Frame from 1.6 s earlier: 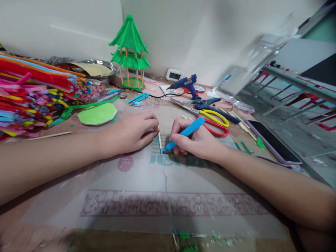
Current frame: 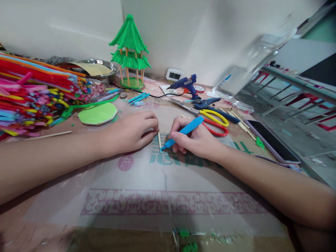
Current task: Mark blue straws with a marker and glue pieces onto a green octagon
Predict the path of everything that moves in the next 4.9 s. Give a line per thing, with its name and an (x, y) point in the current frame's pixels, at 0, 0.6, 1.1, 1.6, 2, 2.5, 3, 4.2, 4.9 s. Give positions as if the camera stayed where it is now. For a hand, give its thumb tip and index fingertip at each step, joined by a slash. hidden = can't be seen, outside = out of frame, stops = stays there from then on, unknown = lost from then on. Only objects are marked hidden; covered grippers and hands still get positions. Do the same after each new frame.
right hand: (166, 137)/(173, 138) (165, 139)/(173, 141) (166, 137)/(174, 140) (166, 139)/(174, 140) (167, 140)/(174, 142) (167, 140)/(174, 141) (168, 135)/(175, 137) (166, 135)/(174, 136) (166, 130)/(173, 130)

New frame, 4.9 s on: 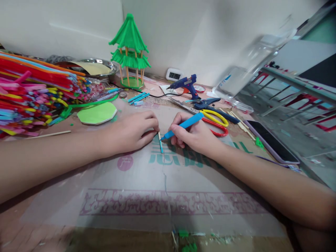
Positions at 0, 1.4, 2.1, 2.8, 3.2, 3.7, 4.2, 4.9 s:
left hand: (156, 132)/(156, 134) (155, 132)/(155, 133) (155, 132)/(155, 134) (156, 132)/(155, 134) (155, 132)/(154, 133) (155, 132)/(154, 133) (156, 132)/(155, 133) (161, 154)/(164, 130)

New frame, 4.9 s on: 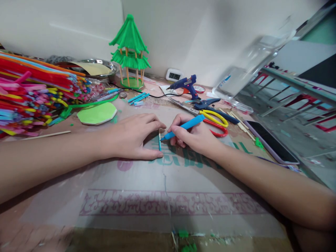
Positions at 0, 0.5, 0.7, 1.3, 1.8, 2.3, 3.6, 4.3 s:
left hand: (161, 154)/(164, 131) (158, 145)/(162, 132) (154, 134)/(160, 133) (155, 135)/(160, 135) (161, 151)/(165, 129) (161, 153)/(167, 124) stops

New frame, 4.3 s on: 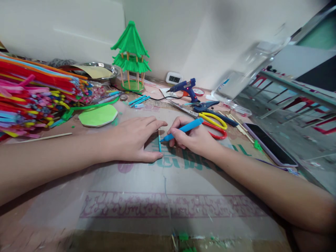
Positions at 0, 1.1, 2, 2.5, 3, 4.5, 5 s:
right hand: (166, 132)/(171, 134) (165, 126)/(171, 130) (166, 124)/(170, 128) (166, 126)/(171, 129) stops

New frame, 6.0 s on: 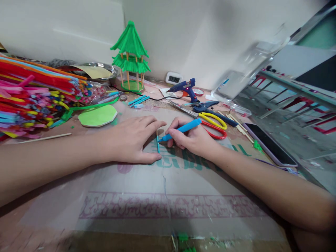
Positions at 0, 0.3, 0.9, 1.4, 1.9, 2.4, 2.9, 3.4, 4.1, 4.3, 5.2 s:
blue marker: (181, 130) (181, 127) (181, 131) (185, 123) (182, 122) (182, 128) (182, 128) (182, 124) (183, 120) stops
left hand: (159, 154)/(164, 126) (159, 154)/(164, 127) (159, 155)/(165, 127) (159, 159)/(167, 127) (159, 160)/(169, 125) (160, 162)/(169, 125) (159, 161)/(169, 127) (160, 161)/(167, 130) (159, 153)/(156, 150) (159, 152)/(154, 150) (162, 152)/(155, 149)
right hand: (163, 133)/(169, 135) (164, 128)/(169, 131) (163, 133)/(169, 136) (171, 121)/(175, 126) (168, 120)/(173, 125) (168, 128)/(172, 132) (167, 129)/(172, 132) (166, 125)/(171, 128) (170, 119)/(175, 123) stops

